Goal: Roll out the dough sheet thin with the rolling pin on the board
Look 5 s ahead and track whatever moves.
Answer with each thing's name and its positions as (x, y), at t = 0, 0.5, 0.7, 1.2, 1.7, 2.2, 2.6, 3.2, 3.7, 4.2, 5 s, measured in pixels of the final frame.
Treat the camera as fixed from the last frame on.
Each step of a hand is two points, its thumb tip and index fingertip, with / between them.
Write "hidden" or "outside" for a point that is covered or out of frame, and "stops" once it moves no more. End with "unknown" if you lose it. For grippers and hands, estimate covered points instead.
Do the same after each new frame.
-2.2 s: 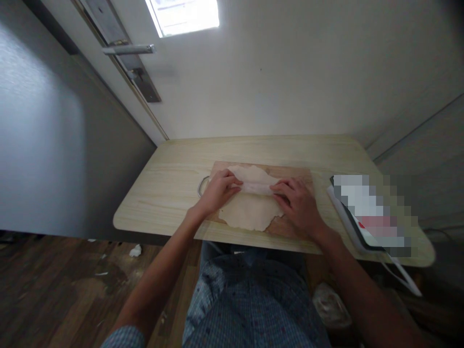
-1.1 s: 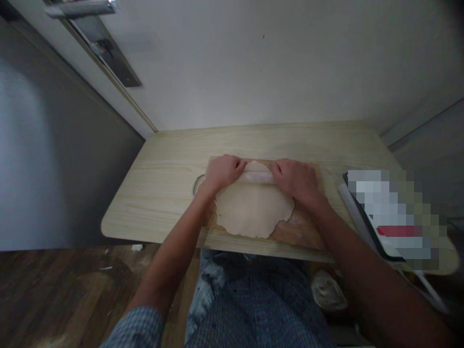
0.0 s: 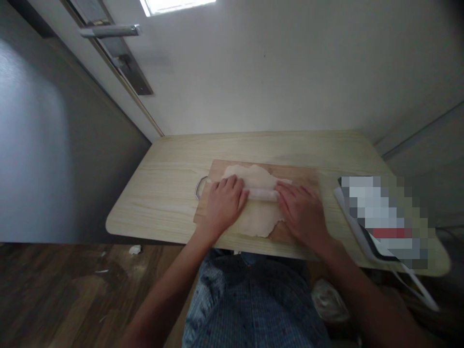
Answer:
wooden rolling pin: (261, 194) (261, 179) (260, 185) (260, 197) (260, 189) (261, 195) (260, 185) (260, 189) (260, 188) (259, 184) (262, 204)
left hand: (248, 191)/(243, 185) (250, 167)/(242, 168) (249, 176)/(243, 174) (248, 201)/(241, 192) (251, 185)/(248, 174) (255, 195)/(244, 190) (253, 177)/(250, 172) (254, 187)/(245, 187) (254, 194)/(247, 184) (249, 181)/(244, 188) (247, 201)/(245, 203)
right hand: (280, 196)/(275, 188) (273, 166)/(273, 169) (271, 179)/(268, 176) (265, 205)/(268, 191) (258, 195)/(257, 181) (258, 198)/(262, 190) (255, 187)/(255, 177) (253, 197)/(255, 186) (256, 198)/(253, 185) (254, 183)/(257, 182) (257, 211)/(259, 199)

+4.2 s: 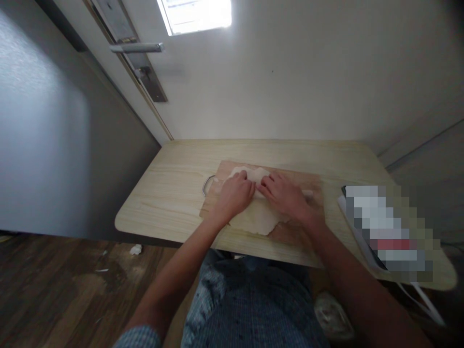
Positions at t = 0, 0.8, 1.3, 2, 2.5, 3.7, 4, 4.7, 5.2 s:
wooden rolling pin: (264, 189) (266, 208) (265, 194) (266, 192) (266, 219) (266, 204) (264, 189) (264, 202) (262, 191)
left hand: (254, 186)/(249, 193) (252, 204)/(250, 207) (256, 188)/(256, 182) (257, 176)/(252, 168) (257, 224)/(254, 210) (256, 198)/(250, 188) (258, 166)/(251, 169) (248, 198)/(243, 195) (246, 183)/(244, 183)
right hand: (259, 188)/(262, 187) (261, 215)/(264, 204) (259, 197)/(260, 188) (262, 180)/(263, 170) (263, 227)/(264, 211) (261, 202)/(259, 189) (262, 172)/(264, 164) (259, 207)/(258, 197) (256, 193)/(258, 188)

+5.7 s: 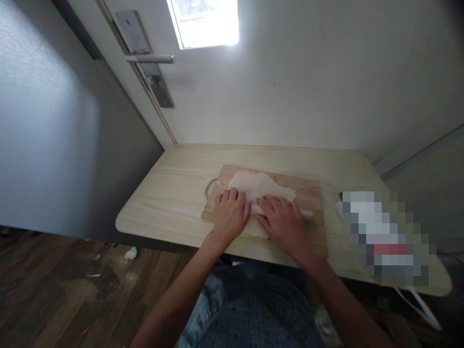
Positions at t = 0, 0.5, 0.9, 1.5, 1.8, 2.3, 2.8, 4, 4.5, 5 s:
wooden rolling pin: (262, 210) (263, 197) (263, 210) (263, 204) (264, 210) (262, 189) (262, 209) (262, 189) (262, 211) (261, 189)
left hand: (249, 201)/(244, 199) (252, 191)/(250, 187) (252, 207)/(246, 206) (251, 198)/(250, 192) (251, 207)/(247, 205) (254, 182)/(253, 182) (252, 209)/(251, 201) (256, 184)/(250, 182) (253, 217)/(251, 205) (255, 185)/(250, 184)
right hand: (257, 213)/(257, 201) (257, 200)/(257, 192) (255, 216)/(256, 206) (255, 207)/(256, 198) (255, 215)/(255, 206) (257, 188)/(256, 184) (258, 213)/(254, 203) (260, 184)/(261, 183) (259, 217)/(258, 206) (259, 184)/(259, 181)

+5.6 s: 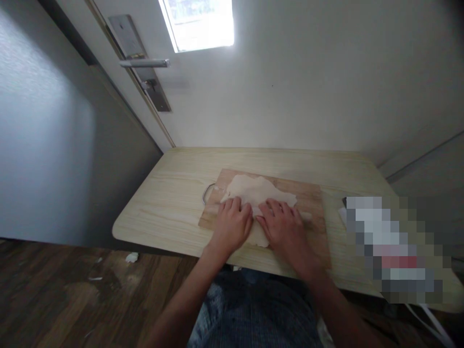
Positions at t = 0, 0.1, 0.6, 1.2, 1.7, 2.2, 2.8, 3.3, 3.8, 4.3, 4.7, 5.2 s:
wooden rolling pin: (262, 211) (262, 205) (262, 207) (261, 192) (262, 215) (260, 199) (261, 214) (261, 204) (261, 219) (301, 205) (302, 204) (305, 206)
left hand: (251, 213)/(249, 211) (249, 201)/(248, 199) (251, 206)/(250, 200) (252, 186)/(245, 182) (251, 214)/(247, 207) (254, 191)/(251, 188) (253, 210)/(247, 209) (254, 197)/(252, 194) (255, 234)/(256, 213) (272, 257)/(274, 216) (264, 239)/(270, 222) (241, 225)/(253, 216)
right hand: (259, 215)/(259, 208) (258, 204)/(260, 199) (258, 212)/(256, 202) (256, 192)/(257, 187) (257, 221)/(259, 211) (257, 198)/(257, 192) (256, 216)/(257, 210) (256, 205)/(256, 196) (261, 226)/(262, 219) (298, 200)/(297, 210) (297, 209)/(296, 206) (301, 211)/(299, 208)

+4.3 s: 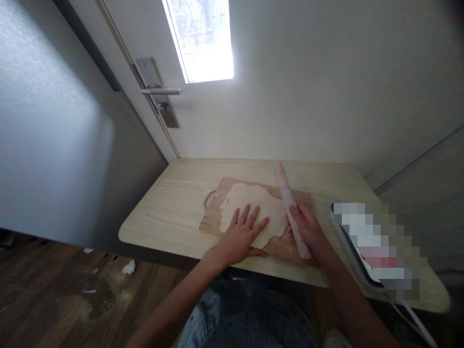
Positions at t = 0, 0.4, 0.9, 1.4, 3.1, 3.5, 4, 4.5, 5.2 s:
pale dough sheet: (253, 213) (259, 211) (264, 212) (268, 215) (266, 210) (270, 215) (270, 216) (267, 216) (265, 220)
left hand: (267, 258)/(269, 220) (259, 241)/(265, 225) (238, 228)/(250, 220) (235, 232)/(256, 218) (248, 216)/(254, 210) (249, 223)/(256, 221) (245, 214)/(244, 211) (249, 218)/(248, 225) (244, 213)/(243, 220)
right hand: (289, 204)/(289, 214) (288, 212)/(288, 211) (292, 214)/(291, 213) (292, 214)/(292, 214) (295, 214)/(295, 213) (294, 214)/(295, 212) (292, 215)/(292, 214) stops

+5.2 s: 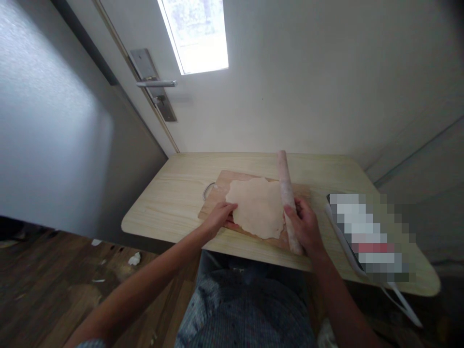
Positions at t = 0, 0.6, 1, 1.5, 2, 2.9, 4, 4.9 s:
wooden rolling pin: (289, 201) (288, 203) (288, 204) (287, 204) (287, 203) (289, 211) (286, 213) (262, 219)
pale dough sheet: (256, 207) (258, 209) (257, 211) (255, 211) (254, 216) (254, 216) (247, 209) (248, 216)
wooden cutting board with metal handle: (259, 208) (259, 208) (259, 208) (259, 208) (260, 208) (260, 218) stops
left hand: (240, 204)/(239, 211) (242, 210)/(239, 217) (243, 217)/(235, 225) (239, 218)/(236, 227) (217, 198)/(219, 196) (229, 239)/(229, 216) (255, 245)/(247, 229) (251, 227)/(251, 218)
right hand: (285, 206)/(286, 205) (284, 207)/(285, 206) (284, 208)/(286, 207) (283, 208)/(285, 208) (283, 208)/(284, 207) (285, 217)/(287, 214) (282, 216)/(284, 213) (269, 225)/(267, 216)

